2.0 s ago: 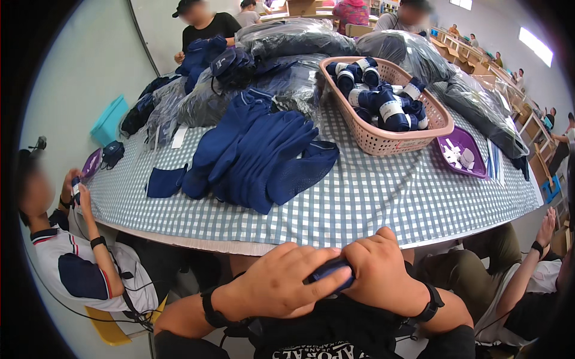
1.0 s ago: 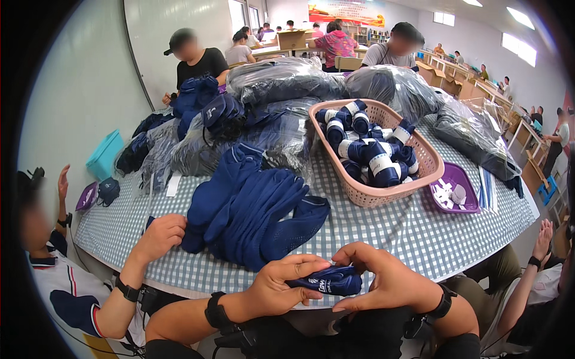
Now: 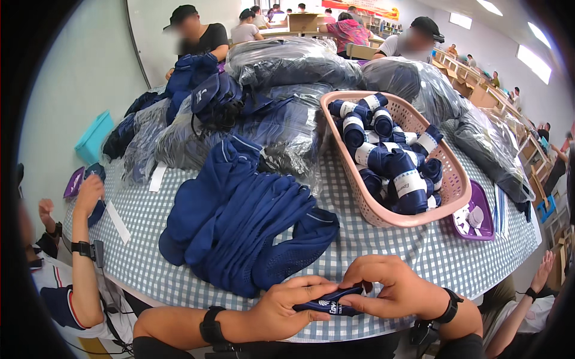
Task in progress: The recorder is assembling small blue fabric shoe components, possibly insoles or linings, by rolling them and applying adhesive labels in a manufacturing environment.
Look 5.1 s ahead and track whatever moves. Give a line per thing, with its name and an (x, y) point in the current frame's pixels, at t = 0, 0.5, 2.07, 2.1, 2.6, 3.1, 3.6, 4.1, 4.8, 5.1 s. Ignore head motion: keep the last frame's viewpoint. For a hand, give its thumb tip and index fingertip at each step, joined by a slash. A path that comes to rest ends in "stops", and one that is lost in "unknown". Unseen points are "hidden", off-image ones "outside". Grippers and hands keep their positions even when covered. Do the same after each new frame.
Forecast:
left hand: (326, 318)/(338, 287) (330, 317)/(317, 293) (315, 310)/(324, 300) (315, 311)/(325, 301) (322, 320)/(333, 307) (324, 325)/(333, 310) (321, 319)/(320, 308) (312, 309)/(311, 303) (317, 313)/(315, 296) (325, 321)/(333, 286)
right hand: (346, 306)/(346, 290) (339, 298)/(346, 292) (332, 304)/(351, 300) (332, 305)/(350, 300) (339, 287)/(351, 286) (337, 296)/(351, 293) (327, 310)/(344, 302) (326, 317)/(344, 312) (332, 315)/(340, 313) (339, 312)/(347, 315)

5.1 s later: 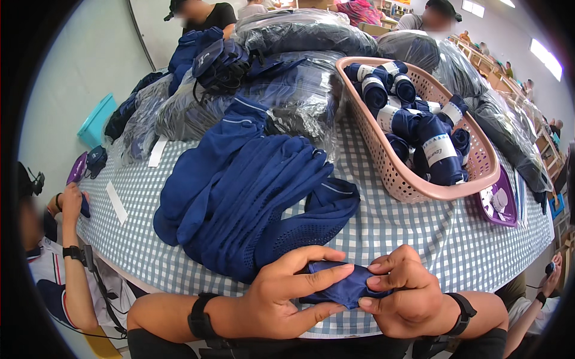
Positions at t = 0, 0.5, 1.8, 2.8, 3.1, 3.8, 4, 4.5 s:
navy eye mask and sock bundle: (343, 285) (346, 280) (340, 287) (326, 277) stops
left hand: (341, 315)/(353, 272) (337, 300)/(364, 284) (335, 290)/(348, 267) (321, 289)/(332, 258) (308, 285)/(319, 263) (306, 285)/(321, 267) (306, 285)/(320, 267) (304, 280)/(320, 262)
right hand: (357, 303)/(367, 308) (359, 299)/(366, 304) (346, 300)/(342, 275) (339, 297)/(337, 273) (485, 241)/(488, 230) (508, 246)/(509, 246) (510, 237)/(514, 230) (519, 227)/(521, 218)

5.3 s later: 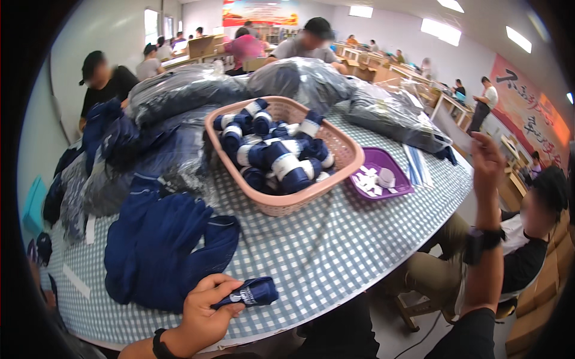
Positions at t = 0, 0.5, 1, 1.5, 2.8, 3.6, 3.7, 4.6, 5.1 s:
navy eye mask and sock bundle: (248, 293) (244, 287) (254, 290) (259, 296) (247, 291) (251, 288) (250, 288) (251, 284) (251, 281)
white paper label strip: hidden (367, 312) (273, 313) (270, 318) (261, 315) (263, 307) (264, 306) (269, 309) (275, 299)
left hand: (240, 306)/(243, 284) (237, 299)/(237, 278) (244, 303)/(249, 280) (241, 306)/(262, 287) (243, 305)/(241, 281) (244, 302)/(238, 280) (245, 301)/(239, 281) (247, 305)/(242, 272) (246, 302)/(242, 268)
right hand: (473, 144)/(473, 135) (368, 262)/(359, 244) (268, 256)/(259, 254) (255, 279)/(252, 264) (263, 301)/(240, 287) (256, 302)/(241, 282) (257, 303)/(244, 284) (259, 302)/(246, 285) (256, 295)/(243, 275)

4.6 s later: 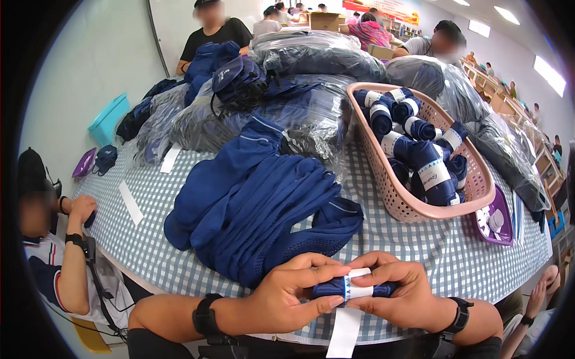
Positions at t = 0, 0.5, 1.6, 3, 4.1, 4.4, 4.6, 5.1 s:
navy eye mask and sock bundle: (353, 287) (353, 284) (354, 291) (358, 273) (357, 296) stops
white paper label strip: (348, 314) (359, 307) (452, 270) stops
left hand: (335, 306)/(348, 270) (334, 302)/(349, 265) (327, 306)/(353, 287) (330, 320)/(341, 308) (314, 341)/(324, 341) (321, 346)/(326, 340) (322, 347)/(327, 342) (316, 347)/(327, 342)
right hand: (351, 308)/(350, 287) (351, 300)/(350, 275) (383, 314)/(394, 268) (363, 322)/(360, 307) (362, 336)/(363, 323) (357, 340)/(355, 329) (357, 346)/(354, 335) (350, 352)/(349, 346)

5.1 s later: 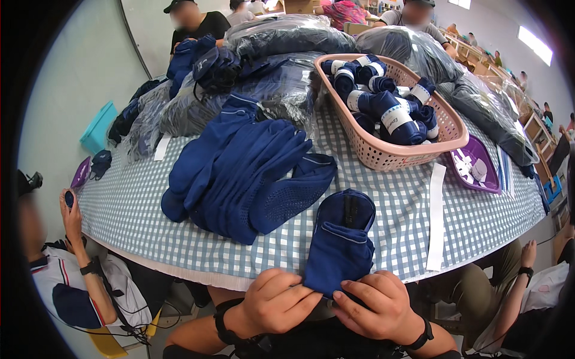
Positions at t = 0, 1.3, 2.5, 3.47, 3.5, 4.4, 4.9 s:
navy eye mask and sock bundle: (341, 243) (338, 250) (337, 247) (334, 248) (334, 248) (334, 269) (332, 261)
left hand: (309, 301)/(318, 294) (314, 297)/(316, 292) (314, 274)/(317, 275) (318, 297)/(322, 279) (319, 298)/(321, 279) (319, 309)/(319, 299) (315, 288)/(315, 281)
right hand: (343, 304)/(339, 295) (346, 300)/(342, 294) (350, 279)/(360, 280) (342, 291)/(353, 276) (342, 291)/(352, 277) (343, 304)/(355, 295) (344, 279)/(357, 283)

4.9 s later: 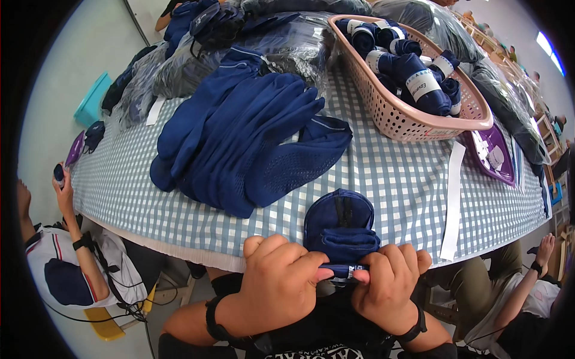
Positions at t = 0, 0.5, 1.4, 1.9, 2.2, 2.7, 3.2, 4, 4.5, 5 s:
navy eye mask and sock bundle: (341, 241) (341, 238) (341, 238) (337, 249) (338, 250) (338, 250) (339, 251) stops
right hand: (354, 263)/(367, 267) (357, 253)/(369, 262) (351, 260)/(369, 257) (345, 281)/(367, 261) (355, 263)/(367, 264) (358, 251)/(372, 261) (348, 282)/(367, 266) (347, 284)/(366, 265) (356, 268)/(367, 264) (365, 242)/(374, 259)

